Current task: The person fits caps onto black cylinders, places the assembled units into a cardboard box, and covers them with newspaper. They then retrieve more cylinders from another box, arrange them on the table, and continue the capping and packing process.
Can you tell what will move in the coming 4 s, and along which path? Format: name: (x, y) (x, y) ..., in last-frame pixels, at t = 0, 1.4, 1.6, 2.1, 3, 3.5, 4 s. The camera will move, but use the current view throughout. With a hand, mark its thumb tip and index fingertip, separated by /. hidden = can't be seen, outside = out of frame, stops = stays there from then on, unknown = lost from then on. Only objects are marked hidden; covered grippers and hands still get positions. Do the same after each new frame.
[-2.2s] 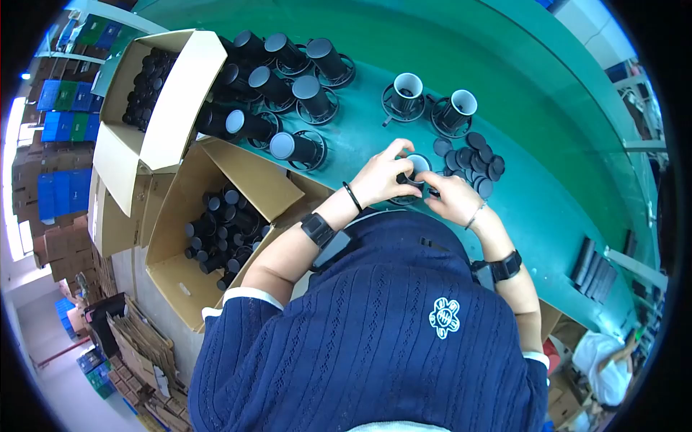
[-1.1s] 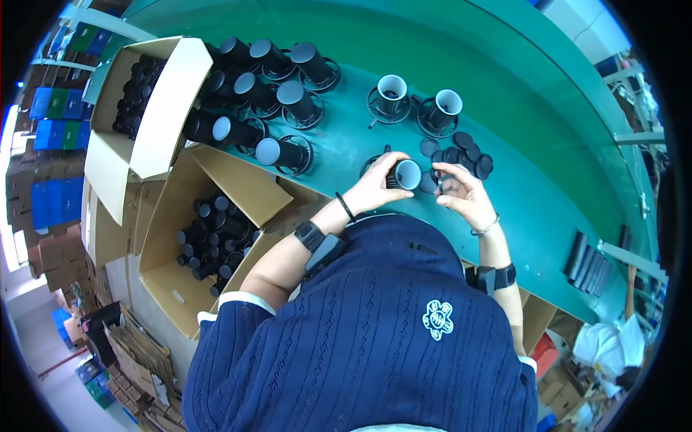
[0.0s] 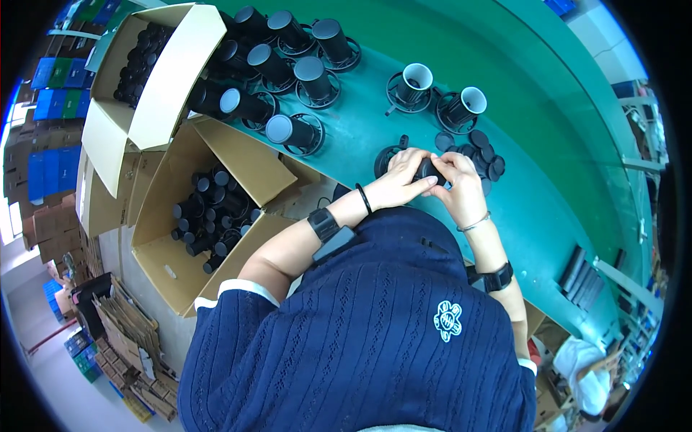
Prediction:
black cylinder with ring base: (411, 168) (360, 141) (381, 104) (385, 60) stops
black cylinder with ring base: (413, 85) (416, 62) (507, 71) (501, 185) (381, 137) (401, 157) (410, 161)
round black cap: (435, 171) (360, 127) (375, 87) (385, 45) stops
round black cap: hidden hidden hidden hidden hidden (459, 175) (443, 183)
left hand: (434, 183)/(431, 156) (373, 149)/(364, 114) (396, 107)/(375, 75) (401, 63)/(375, 31) (387, 119)/(389, 109) (413, 159)/(413, 128) (420, 184)/(425, 148)
right hand: (427, 194)/(435, 158) (427, 68)/(436, 36) (539, 87)/(555, 51) (538, 203)/(544, 163) (456, 194)/(461, 169) (459, 187)/(460, 167) (445, 192)/(434, 165)

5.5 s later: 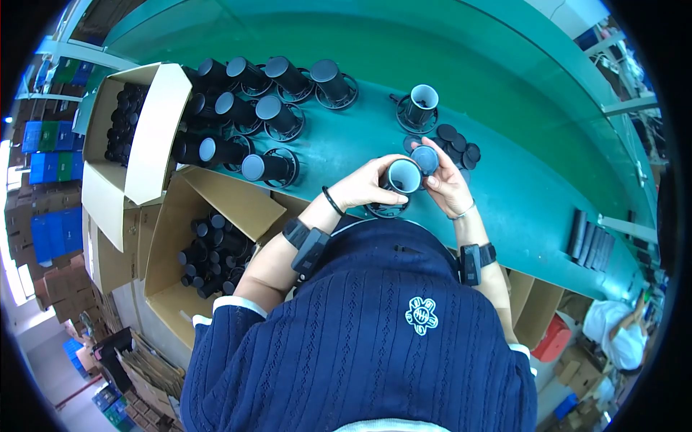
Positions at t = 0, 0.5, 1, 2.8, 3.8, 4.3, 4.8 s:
black cylinder with ring base: (397, 183) (389, 178) (390, 174) (382, 181) (339, 138) (328, 127) (327, 126)
black cylinder with ring base: (421, 106) (421, 106) (421, 106) (421, 106) (424, 108) (406, 157) (381, 176)
round black cap: (424, 160) (449, 167) (425, 171) (398, 180) (335, 126) (329, 118) (319, 117)
left hand: (406, 202)/(416, 167) (402, 199)/(403, 159) (401, 195)/(405, 158) (407, 189)/(404, 164) (356, 143)/(335, 115) (344, 129)/(323, 105) (352, 146)/(316, 112)
right hand: (429, 179)/(423, 141) (471, 165)/(443, 143) (430, 185)/(422, 152) (407, 193)/(398, 164) (427, 111)/(441, 83) (413, 167)/(419, 132) (386, 195)/(387, 158)

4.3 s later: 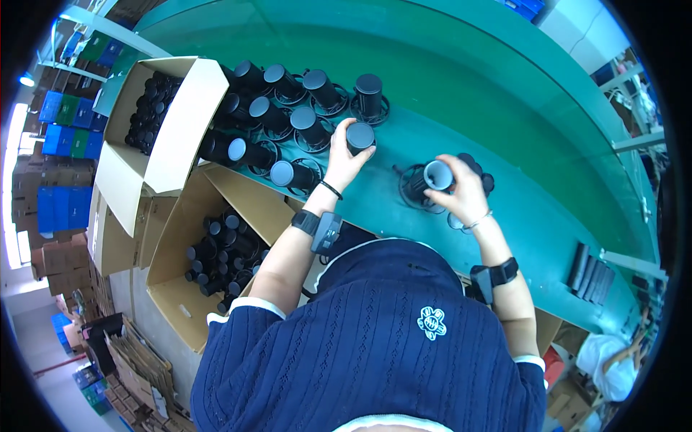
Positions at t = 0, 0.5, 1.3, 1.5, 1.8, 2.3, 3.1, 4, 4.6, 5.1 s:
black cylinder with ring base: (427, 180) (402, 196) (385, 185) (391, 192) (414, 201) (419, 203) (411, 196) (412, 200) stops
round black cap: hidden (458, 174) (432, 169) (436, 167) (441, 177) (447, 182) (437, 205) (449, 200) (435, 199) (434, 201)
left hand: (370, 147)/(354, 122) (378, 165)/(349, 128) (399, 183)/(391, 159) (406, 196)/(402, 167) (426, 217)/(435, 185) (428, 224)/(439, 189) (422, 204)/(419, 168) (418, 218)/(423, 181) (433, 221)/(432, 186) (436, 218)/(432, 189)
right hand: (433, 191)/(442, 158) (405, 214)/(409, 179) (433, 164)/(436, 163) (442, 164)/(441, 159) (450, 175)/(448, 167) (451, 187)/(449, 181) (441, 222)/(431, 182) (459, 217)/(448, 185) (439, 216)/(438, 186) (438, 221)/(435, 192)

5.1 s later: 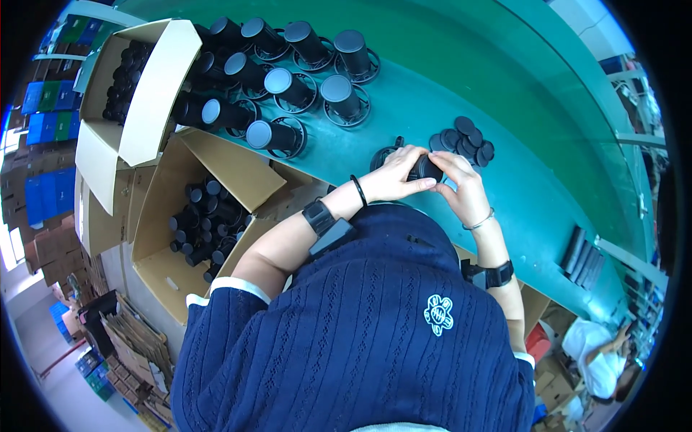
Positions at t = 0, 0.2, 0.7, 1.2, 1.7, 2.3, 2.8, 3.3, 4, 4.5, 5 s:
black cylinder with ring base: (409, 166) (409, 167) (407, 169) (401, 169) (397, 172) (397, 175) (350, 218) (196, 242) (213, 234) (186, 240) (189, 177)
round black cap: (430, 167) (430, 168) (428, 170) (419, 174) (412, 179) (410, 183) (333, 210) (177, 243) (210, 231) (171, 237) (181, 178)
left hand: (432, 186)/(428, 154) (431, 187)/(429, 156) (429, 185)/(428, 158) (423, 187)/(424, 159) (420, 194)/(420, 145) (420, 197)/(418, 147) (333, 213)/(344, 187) (171, 240)/(179, 226) (219, 239)/(210, 215) (176, 236)/(169, 228) (188, 171)/(179, 177)
right hand: (434, 189)/(432, 157) (434, 189)/(431, 158) (431, 191)/(429, 160) (422, 189)/(419, 159) (415, 176)/(406, 162) (417, 182)/(408, 166) (416, 202)/(395, 185) (305, 227)/(297, 214) (211, 229)/(201, 214) (231, 230)/(227, 220) (313, 219)/(310, 210)

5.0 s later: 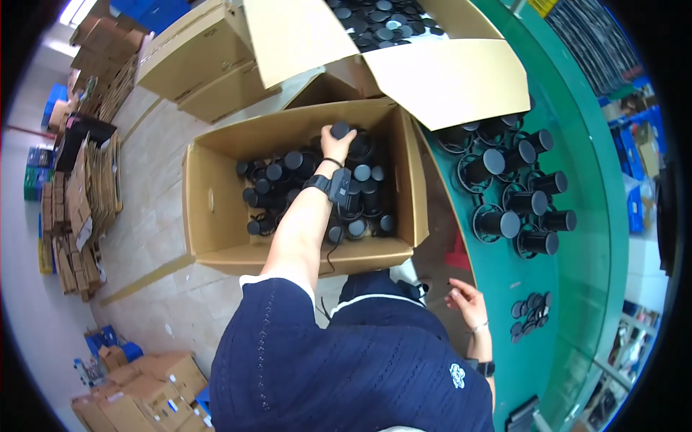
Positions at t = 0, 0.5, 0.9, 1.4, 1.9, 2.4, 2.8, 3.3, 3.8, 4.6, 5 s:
bunch of black tubes: hidden hidden (358, 401) (358, 401) (358, 401) (358, 401) (352, 393) (361, 403) (363, 412) (528, 401) (533, 371)
left hand: (355, 133)/(337, 126) (342, 131)/(314, 119) (447, 278)/(450, 276) (437, 412)/(435, 411) (421, 430)/(418, 429) (363, 397)/(362, 393) (351, 386)/(356, 379) (370, 403)/(366, 398) (375, 411)/(366, 406) (548, 379)/(539, 385) (545, 359)/(541, 352)
right hand: (453, 292)/(451, 281) (442, 310)/(442, 301) (422, 363)/(425, 356) (345, 396)/(346, 392) (345, 399)/(347, 395) (336, 382)/(334, 380) (344, 380)/(338, 383) (356, 404)/(353, 402) (355, 409)/(354, 401) (527, 406)/(528, 394) (530, 380)/(531, 375)

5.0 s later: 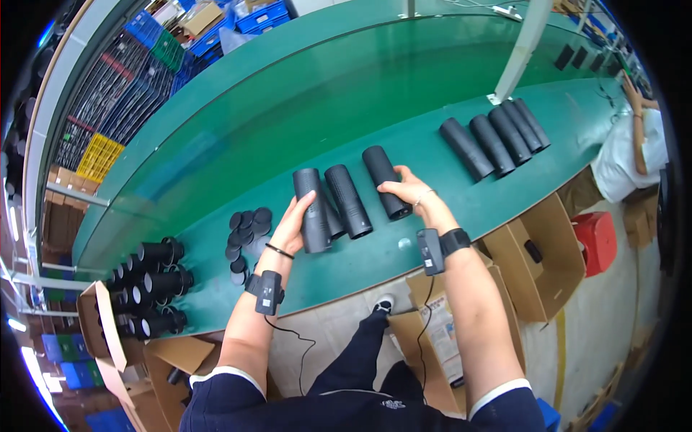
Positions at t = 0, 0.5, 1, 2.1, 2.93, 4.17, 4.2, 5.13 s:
newspaper sheet: (446, 340) (446, 340) (446, 340) (462, 325) (452, 426) outside outside (249, 429)
left hand: (313, 191)/(320, 192) (302, 212)/(297, 213) (374, 283)/(374, 265) (419, 362)/(420, 357) (444, 362)/(464, 366) (369, 420)/(370, 415) (369, 421)/(370, 417) (350, 424)/(353, 421)
right hand: (381, 186)/(394, 168) (405, 211)/(421, 185) (439, 357)/(437, 356) (431, 357)/(435, 354) (432, 431)/(443, 429) (229, 427)/(225, 425) (231, 427)/(227, 428) (266, 417)/(262, 417)

